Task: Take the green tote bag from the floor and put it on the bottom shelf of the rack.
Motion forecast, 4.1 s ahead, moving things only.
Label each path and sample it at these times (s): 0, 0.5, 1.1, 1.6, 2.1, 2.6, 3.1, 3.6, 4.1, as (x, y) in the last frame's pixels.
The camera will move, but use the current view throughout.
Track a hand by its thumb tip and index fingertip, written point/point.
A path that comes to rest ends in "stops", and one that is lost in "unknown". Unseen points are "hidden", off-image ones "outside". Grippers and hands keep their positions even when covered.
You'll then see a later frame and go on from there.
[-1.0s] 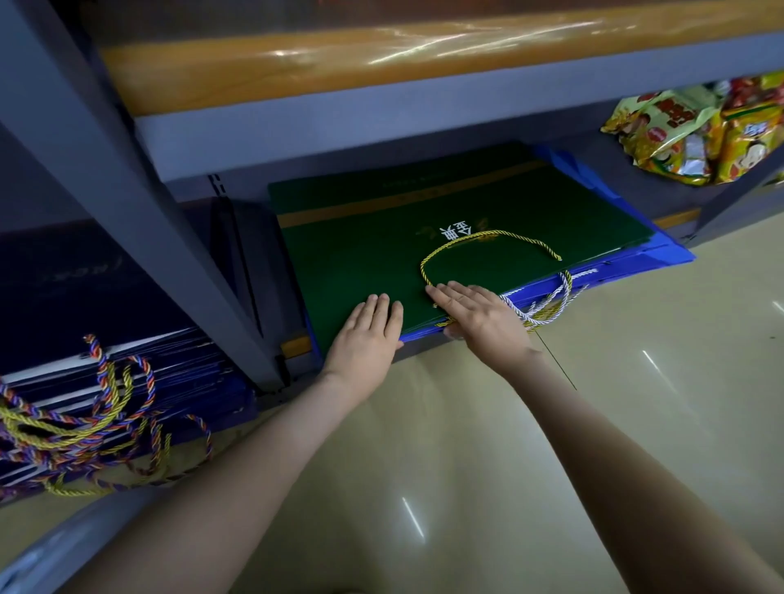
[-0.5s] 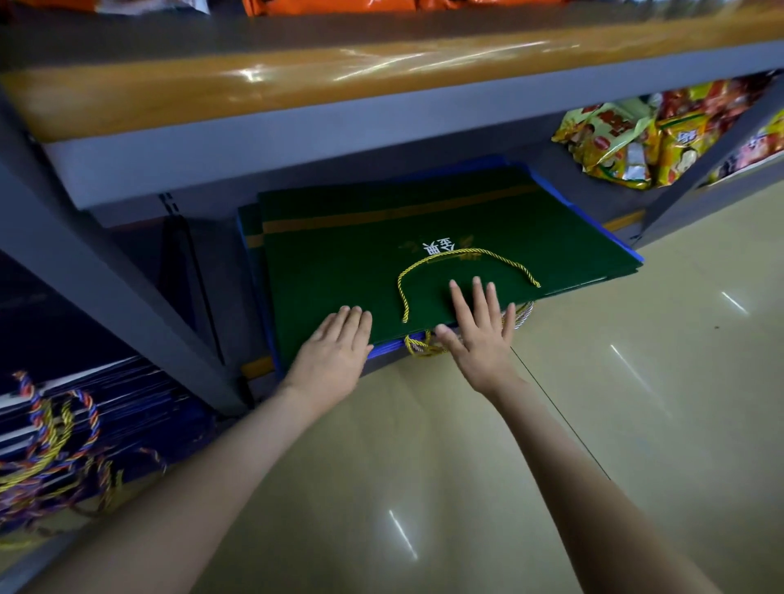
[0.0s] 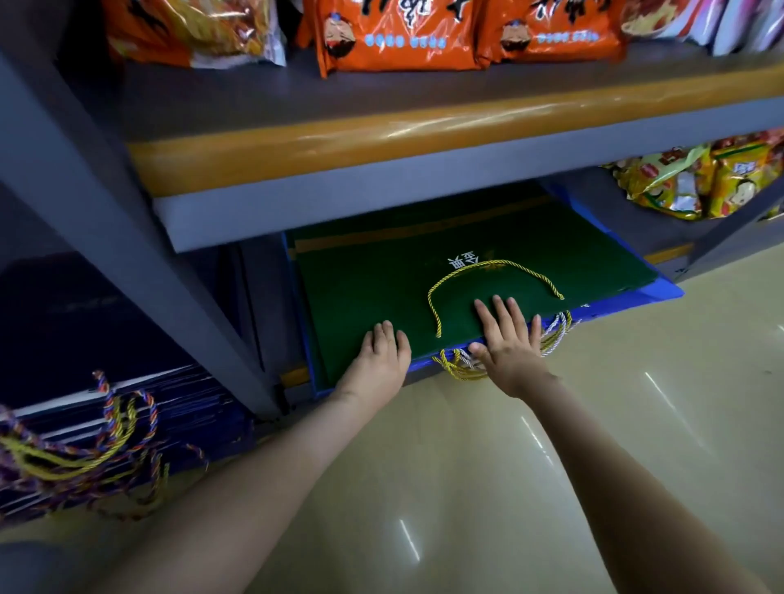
green tote bag with yellow rope handle: (463, 267) (452, 266) (439, 272) (456, 268) (457, 268) (446, 278) (450, 279) (440, 276) (450, 274)
stack of flat blue tote bags: (594, 306) (594, 306) (594, 306) (594, 306) (593, 306) (593, 308) (621, 297) (692, 266) (692, 266)
left hand: (380, 350)/(367, 353) (382, 354)/(369, 292) (418, 339)/(401, 282) (521, 322)/(497, 274) (590, 330)/(562, 264) (565, 329)/(553, 270) (558, 342)/(562, 289) (486, 336)/(493, 299) (507, 341)/(472, 308)
right hand: (471, 342)/(481, 299) (453, 316)/(465, 311) (424, 297)/(436, 266) (533, 290)/(546, 271) (608, 268)/(644, 252) (585, 278)/(607, 262) (585, 280)/(600, 258) (537, 331)/(528, 289) (552, 313)/(548, 282)

